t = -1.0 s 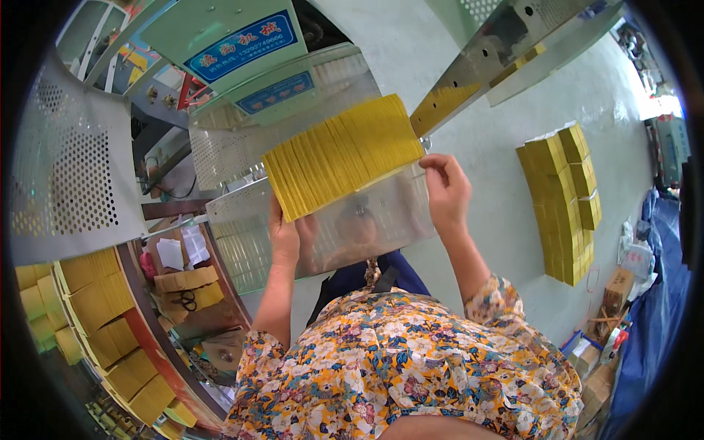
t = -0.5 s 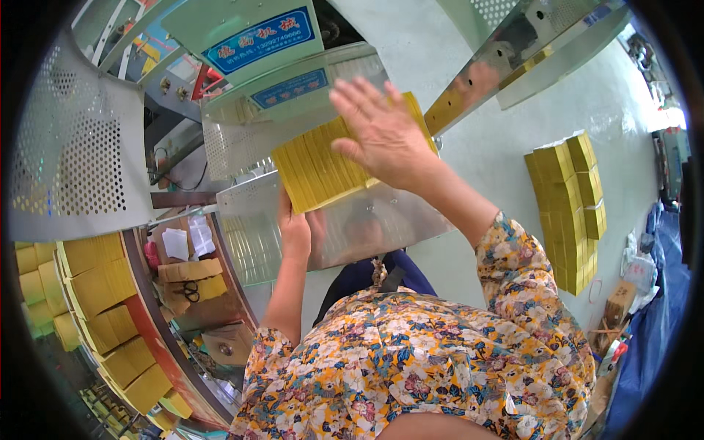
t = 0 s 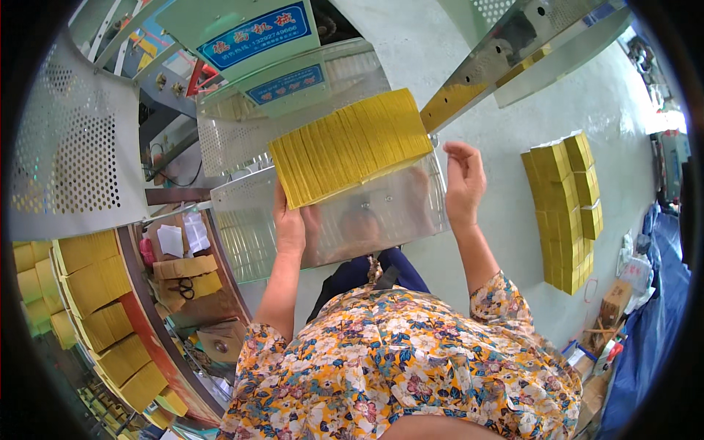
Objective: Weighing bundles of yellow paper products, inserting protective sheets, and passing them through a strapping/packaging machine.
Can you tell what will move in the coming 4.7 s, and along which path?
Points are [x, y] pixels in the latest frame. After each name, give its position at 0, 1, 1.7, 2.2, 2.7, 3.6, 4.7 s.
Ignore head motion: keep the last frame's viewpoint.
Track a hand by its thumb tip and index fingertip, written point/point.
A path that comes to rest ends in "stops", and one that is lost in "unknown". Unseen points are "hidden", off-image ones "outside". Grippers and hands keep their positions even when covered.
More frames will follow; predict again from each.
bundle of yellow paper: [351, 148] [357, 181] [357, 182] [356, 180] [361, 181] [337, 177] [329, 139]
left hand: [292, 190]/[288, 174] [306, 201]/[310, 196] [316, 204]/[300, 190] unknown
right hand: [446, 162]/[447, 145] [416, 159]/[413, 152] [367, 170]/[357, 155] [367, 173]/[355, 155] [456, 164]/[453, 149] [403, 158]/[388, 144] [392, 122]/[380, 106]

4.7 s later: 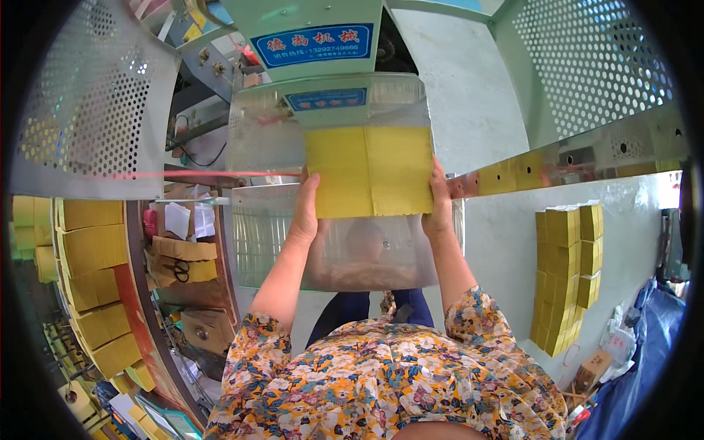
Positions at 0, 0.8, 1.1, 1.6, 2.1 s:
bundle of yellow paper: [368, 172] [381, 162] [373, 162] [353, 226] [336, 227]
left hand: [315, 175]/[326, 161] [331, 162]/[345, 153] [324, 161]/[335, 149] [293, 237]/[293, 236] [284, 218]/[300, 213]
right hand: [435, 172]/[425, 150] [433, 164]/[453, 156] [434, 163]/[417, 149] [423, 230]/[416, 225] [398, 217]/[392, 211]

